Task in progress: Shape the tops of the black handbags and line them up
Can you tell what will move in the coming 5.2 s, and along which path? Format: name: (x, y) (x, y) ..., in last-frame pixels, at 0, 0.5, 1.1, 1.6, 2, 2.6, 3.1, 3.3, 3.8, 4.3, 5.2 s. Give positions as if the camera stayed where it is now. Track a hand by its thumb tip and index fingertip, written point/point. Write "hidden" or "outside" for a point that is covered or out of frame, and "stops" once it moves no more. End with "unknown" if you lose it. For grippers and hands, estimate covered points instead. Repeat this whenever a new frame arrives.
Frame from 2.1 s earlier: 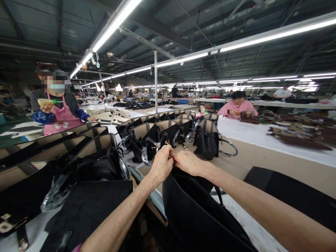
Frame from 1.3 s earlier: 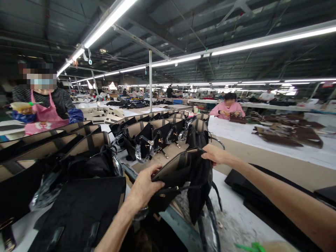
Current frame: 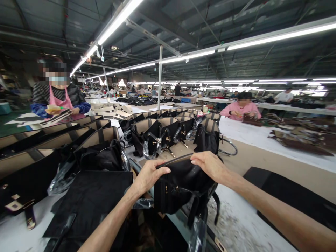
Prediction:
black handbag with gold clasp: (184, 185) (184, 185) (184, 188) (186, 187) (187, 188) (186, 187) (187, 185) (191, 189) stops
left hand: (171, 169)/(174, 165) (172, 168)/(176, 166) (173, 170)/(175, 173) (174, 172)/(177, 168) (172, 174)/(174, 178) (195, 165)/(193, 162) (197, 164)/(197, 162) (195, 163)/(195, 165) (198, 160)/(198, 162) (201, 161)/(197, 166) (202, 163)/(198, 168)
right hand: (193, 160)/(193, 164) (194, 157)/(189, 154) (194, 158)/(191, 158) (196, 158)/(193, 159) (195, 158)/(193, 160) (200, 159)/(195, 154) (218, 166)/(212, 159) (221, 166)/(216, 166) (218, 165)/(218, 167) (217, 159)/(218, 164) (205, 162)/(206, 165)

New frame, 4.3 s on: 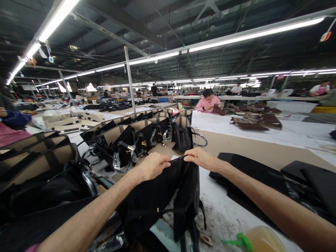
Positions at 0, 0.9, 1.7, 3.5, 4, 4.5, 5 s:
black handbag with gold clasp: (163, 196) (161, 199) (163, 199) (175, 167) (160, 161) (155, 187) (159, 184)
left hand: (169, 164)/(166, 170) (170, 166)/(168, 171) (163, 172)/(161, 176) (117, 200)/(117, 187) (118, 182)/(125, 172) (123, 167)/(130, 163) (147, 173)/(151, 166)
right hand: (185, 158)/(187, 162) (174, 164)/(176, 166) (172, 163)/(176, 167) (186, 140)/(186, 140) unknown

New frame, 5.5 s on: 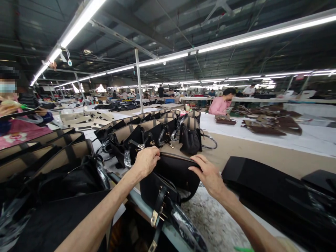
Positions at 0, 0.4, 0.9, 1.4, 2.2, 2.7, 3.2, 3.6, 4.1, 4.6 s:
black handbag with gold clasp: (169, 181) (169, 179) (169, 179) (167, 180) (165, 180) (165, 182) (163, 186) (162, 185) (163, 184) (165, 182)
left hand: (158, 158)/(159, 159) (158, 156)/(159, 158) (158, 156)/(158, 157) (158, 155)/(159, 158) (142, 161)/(146, 157) (143, 160)/(148, 157) (141, 160)/(148, 156) (143, 161)/(148, 157) (148, 161)/(147, 159) (148, 158)/(148, 159)
right hand: (192, 166)/(190, 159) (190, 162)/(188, 159) (187, 158)/(187, 157) (172, 155)/(174, 156) (166, 152)/(168, 154) (155, 156)/(153, 154) (147, 159)/(144, 156) (148, 157)/(146, 160) (151, 157)/(153, 155) (158, 157)/(158, 155)

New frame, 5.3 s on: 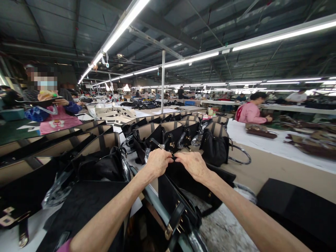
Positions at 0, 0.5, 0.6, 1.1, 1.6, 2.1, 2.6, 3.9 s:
black handbag with gold clasp: (189, 193) (221, 213) (221, 211) (213, 204) (203, 209) (194, 214) stops
left hand: (172, 160)/(170, 162) (194, 157)/(195, 154) (193, 156)/(191, 147) (180, 205)/(174, 176) (163, 183)/(167, 176) (166, 178)/(170, 173) (163, 170)/(169, 168) (192, 164)/(188, 168)
right hand: (176, 159)/(175, 159) (203, 164)/(206, 164) (204, 164)/(207, 164) (189, 161)/(189, 156) (190, 157)/(188, 158) (201, 165)/(202, 170) (200, 166)/(204, 171) (193, 164)/(198, 169)

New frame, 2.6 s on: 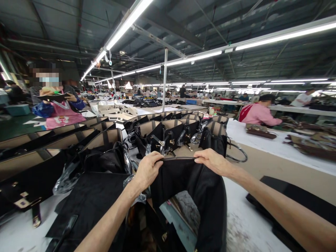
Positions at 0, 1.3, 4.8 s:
black handbag with wrapped handles: (92, 204) (92, 204) (150, 197)
left hand: (162, 162)/(168, 161) (189, 159)/(186, 162) (135, 231)/(138, 214)
right hand: (197, 160)/(200, 165) (190, 159)/(195, 163) (165, 192)/(166, 204)

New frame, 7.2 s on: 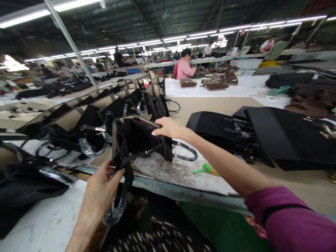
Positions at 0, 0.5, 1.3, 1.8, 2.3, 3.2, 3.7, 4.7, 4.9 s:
black handbag with wrapped handles: (138, 143) (141, 143) (145, 156) (144, 155) (147, 156) (141, 155) (138, 155) stops
left hand: (127, 169)/(124, 166) (112, 157)/(108, 147) (125, 137)/(127, 138) (124, 140)/(131, 123) (129, 135)/(138, 124) (124, 139)/(132, 137) (124, 139)/(131, 136) (122, 136)/(127, 138) (122, 135)/(127, 137)
right hand: (154, 135)/(157, 132) (159, 138)/(158, 137) (166, 139)/(160, 133) (165, 137)/(163, 129) (166, 138)/(161, 132) (165, 131)/(162, 131) (151, 129)/(153, 131) (153, 129)/(156, 132) (162, 127)/(166, 132)

